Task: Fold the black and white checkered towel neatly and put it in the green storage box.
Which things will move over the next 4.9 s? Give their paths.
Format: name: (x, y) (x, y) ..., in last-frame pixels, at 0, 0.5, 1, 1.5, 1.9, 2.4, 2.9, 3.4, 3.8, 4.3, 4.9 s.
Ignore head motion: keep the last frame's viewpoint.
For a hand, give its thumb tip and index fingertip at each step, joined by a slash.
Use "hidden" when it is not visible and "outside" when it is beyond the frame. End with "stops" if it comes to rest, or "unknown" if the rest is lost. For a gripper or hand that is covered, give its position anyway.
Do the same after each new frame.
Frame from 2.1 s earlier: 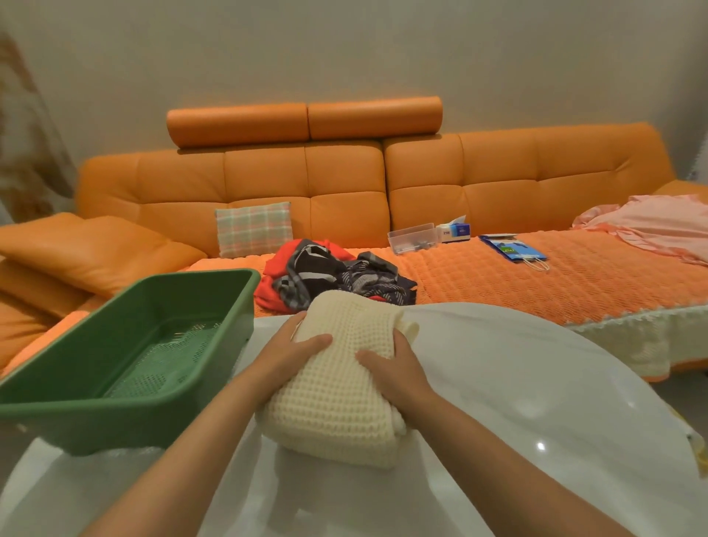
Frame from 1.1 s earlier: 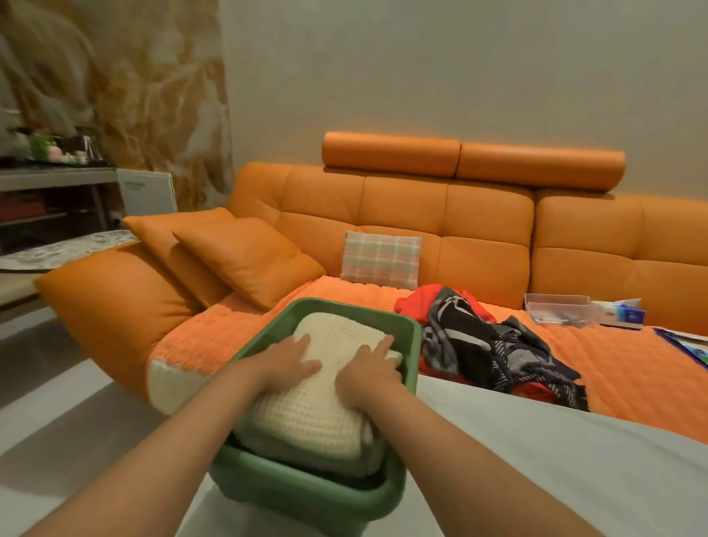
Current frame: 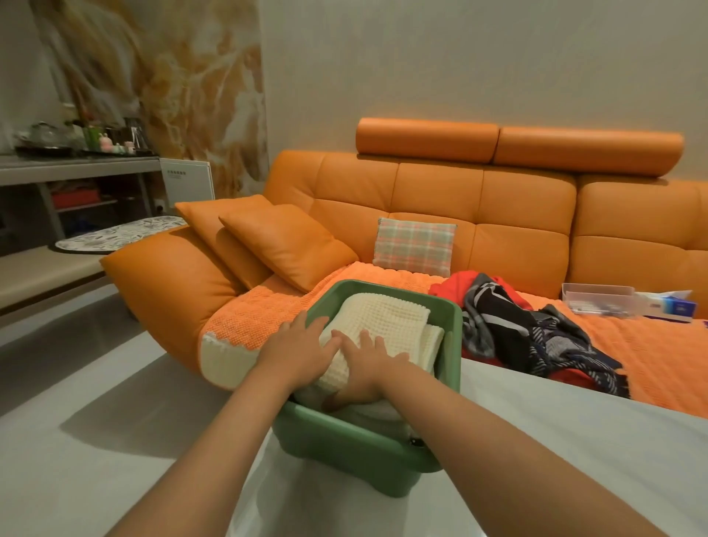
black, white and grey checkered towel: (498, 321) (498, 321) (498, 321) (523, 325) (571, 360) (572, 430) (563, 449) (567, 452) (556, 448) outside (706, 491)
left hand: (338, 335)/(326, 312) (480, 289)/(476, 281) (512, 337)/(517, 315) (526, 300)/(526, 304) (587, 327)/(592, 339) outside outside/(577, 475) outside/(576, 460) (568, 446)/(582, 435) outside (633, 441)/(671, 430)
right hand: (322, 404)/(334, 327) (512, 313)/(499, 302) (535, 355)/(541, 329) (540, 313)/(536, 309) (598, 339)/(585, 334) outside outside (639, 521)/(583, 478) (589, 485)/(578, 478) outside outside

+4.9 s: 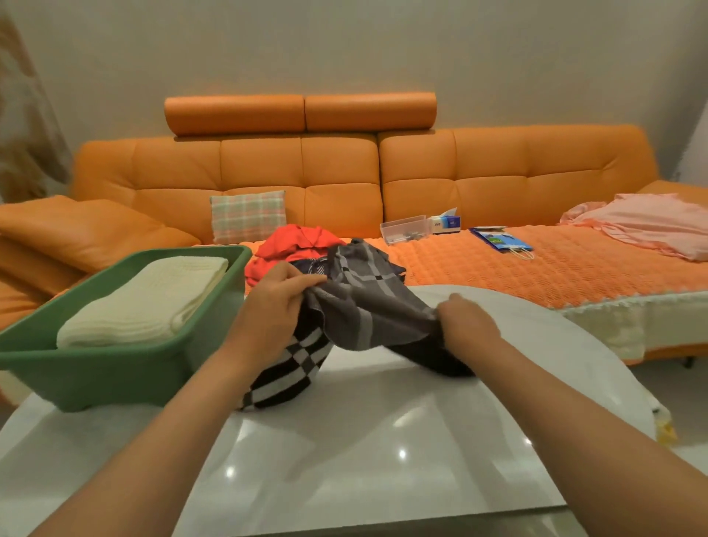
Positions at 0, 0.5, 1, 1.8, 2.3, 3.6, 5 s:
black, white and grey checkered towel: (371, 310) (435, 386) (399, 392) (387, 358) (398, 377) (434, 359) (441, 394)
left hand: (297, 286)/(319, 272) (316, 368)/(342, 360) (309, 359)/(313, 342) (319, 418)/(333, 352) (347, 431)/(349, 353) (441, 264)/(474, 248) (446, 341)/(453, 335)
right hand: (440, 332)/(441, 319) (426, 352)/(394, 337) (417, 340)/(414, 342) (412, 392)/(407, 334) (426, 423)/(414, 357) (461, 300)/(461, 256) (499, 337)/(476, 306)

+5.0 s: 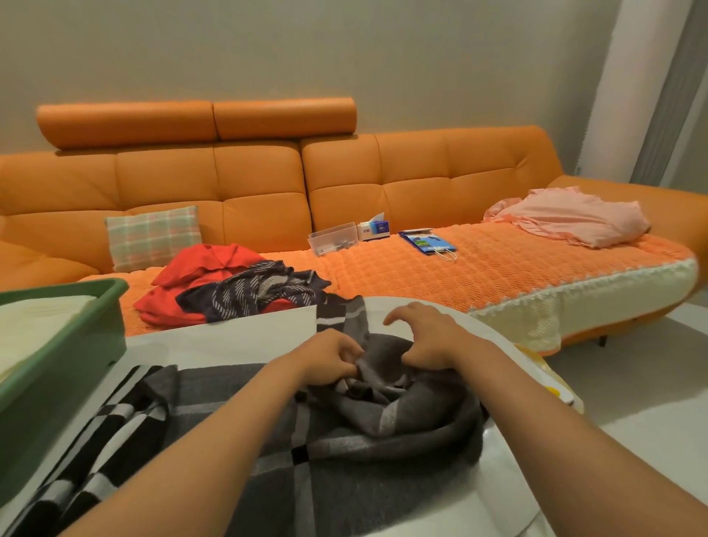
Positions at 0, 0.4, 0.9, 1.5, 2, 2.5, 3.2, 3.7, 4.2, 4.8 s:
black, white and grey checkered towel: (348, 432) (331, 443) (335, 439) (337, 435) (328, 418) (309, 410) (290, 410) (267, 420) (267, 447) (304, 420)
left hand: (353, 367)/(362, 358) (313, 355)/(327, 350) (303, 363)/(300, 359) (339, 375)/(339, 382) (321, 325)/(330, 319) (283, 399)/(279, 361) (138, 521)/(122, 501) (69, 462)/(58, 487) (189, 398)/(207, 393) outside/(204, 485)
right hand: (406, 357)/(383, 324) (368, 370)/(343, 365) (382, 358)/(372, 322) (405, 332)/(417, 304) (390, 342)/(387, 341) (309, 400)/(327, 355) (156, 445)/(193, 455) (137, 412)/(133, 428) (242, 363)/(251, 368) (333, 439)/(352, 430)

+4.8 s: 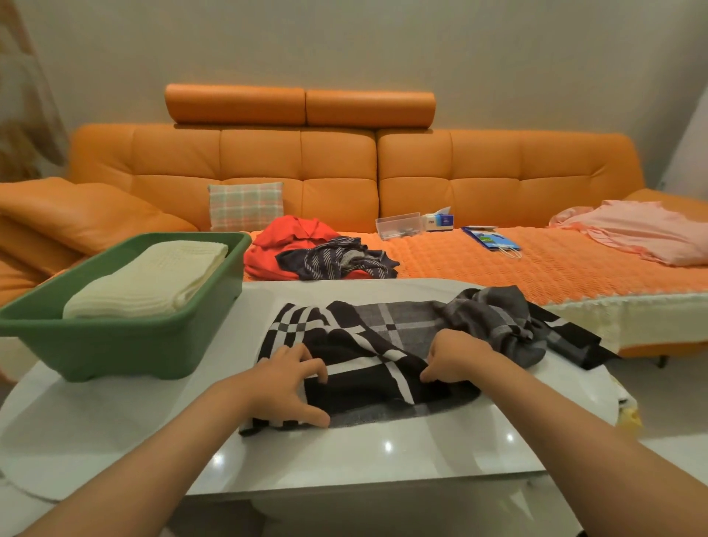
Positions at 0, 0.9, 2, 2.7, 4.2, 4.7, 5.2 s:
black, white and grey checkered towel: (404, 354) (375, 362) (387, 366) (387, 362) (386, 354) (384, 358) (389, 354)
left hand: (330, 417)/(329, 385) (298, 325)/(293, 305) (316, 317)/(311, 307) (325, 322)/(324, 299) (261, 420)/(263, 422) (250, 425)/(233, 434) (301, 384)/(304, 348)
right hand: (421, 375)/(439, 370) (349, 307)/(355, 318) (392, 313)/(384, 294) (386, 307)/(380, 294) (407, 400)/(389, 401) (394, 417)/(400, 423) (354, 384)/(360, 347)

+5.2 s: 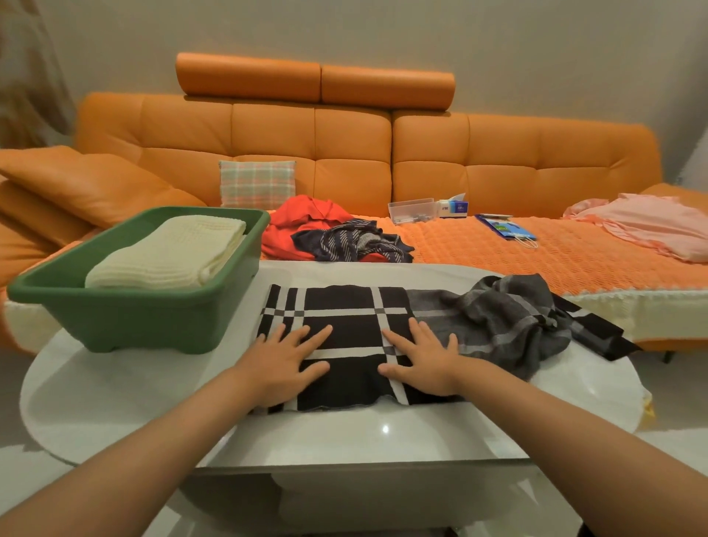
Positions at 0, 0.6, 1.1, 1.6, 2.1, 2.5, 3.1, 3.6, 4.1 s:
black, white and grey checkered towel: (415, 338) (394, 338) (397, 322) (396, 329) (413, 328) (428, 352) (416, 356) (420, 352) (423, 351)
left hand: (327, 363)/(328, 328) (406, 363)/(400, 356) (422, 367)/(425, 372) (464, 319)/(473, 325) (507, 349)/(508, 358) (448, 289)/(457, 287) (449, 296)/(450, 299) (444, 285)/(455, 265) (460, 287)/(480, 289)
right hand: (379, 366)/(383, 329) (433, 329)/(429, 339) (516, 340)/(493, 305) (550, 320)/(549, 335) (547, 302)/(517, 299) (521, 310)/(512, 326) (501, 294)/(493, 296) (493, 287)/(476, 275) (508, 312)/(492, 316)

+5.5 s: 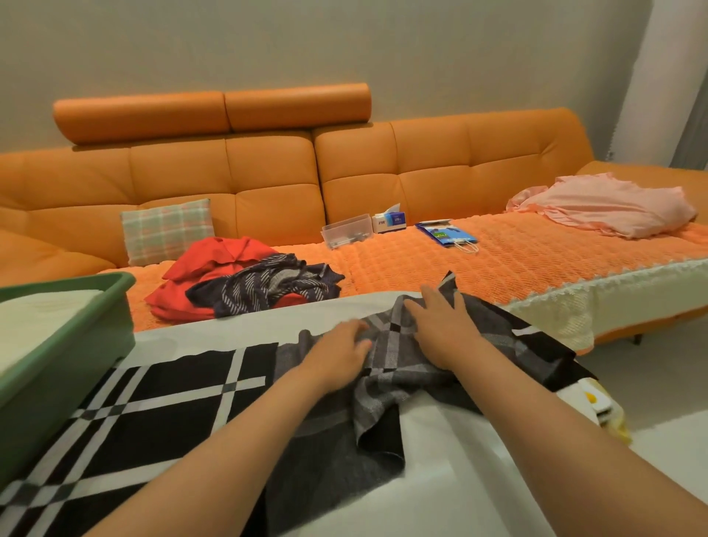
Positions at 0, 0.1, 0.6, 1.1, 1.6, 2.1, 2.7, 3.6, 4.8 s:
black, white and grey checkered towel: (321, 415) (321, 416) (303, 402) (302, 419) (324, 434) (315, 434) (295, 426) (321, 437) (412, 396)
left hand: (366, 339)/(366, 325) (373, 356)/(371, 337) (404, 370)/(403, 372) (410, 371)/(417, 361) (352, 371)/(363, 354) (331, 378)/(321, 348) (52, 506)/(73, 477) (156, 407)/(126, 429) (338, 457)/(332, 397)
right hand: (422, 329)/(407, 295) (415, 320)/(396, 301) (417, 392)/(400, 380) (500, 363)/(484, 372) (385, 381)/(373, 348) (337, 374)/(344, 343) (175, 473)/(190, 423) (199, 401)/(208, 372) (434, 407)/(434, 388)

